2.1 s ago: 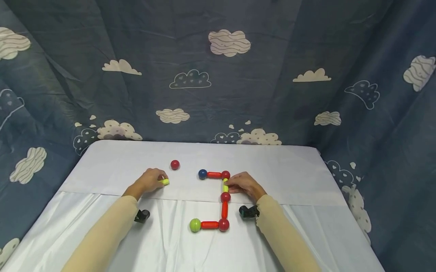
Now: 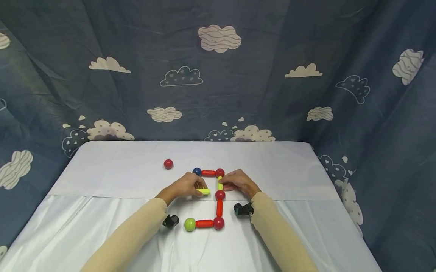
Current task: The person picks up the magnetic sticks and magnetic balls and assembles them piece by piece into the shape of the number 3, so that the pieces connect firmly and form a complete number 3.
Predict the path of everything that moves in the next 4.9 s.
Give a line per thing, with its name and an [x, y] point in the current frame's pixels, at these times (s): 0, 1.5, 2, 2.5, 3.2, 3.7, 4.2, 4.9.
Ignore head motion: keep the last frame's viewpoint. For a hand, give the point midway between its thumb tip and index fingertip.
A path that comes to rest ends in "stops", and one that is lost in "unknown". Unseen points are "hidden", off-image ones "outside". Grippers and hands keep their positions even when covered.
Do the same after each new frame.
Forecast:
red magnetic ball: [168, 164] [168, 164] [168, 164] [168, 164] [171, 170] [171, 172] [176, 177] [183, 186]
left hand: [211, 192] [206, 186] [183, 166] [179, 165] [181, 169] [184, 173] [188, 179] [193, 188]

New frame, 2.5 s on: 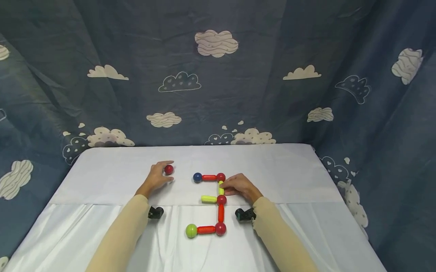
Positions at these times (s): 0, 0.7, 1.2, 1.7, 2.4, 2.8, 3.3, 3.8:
red magnetic ball: [169, 169] [171, 175] [171, 177] [175, 182] [183, 191] [186, 194] [192, 198] [194, 199]
left hand: [180, 169] [182, 174] [184, 178] [188, 184] [194, 193] [196, 196] [202, 199] [204, 200]

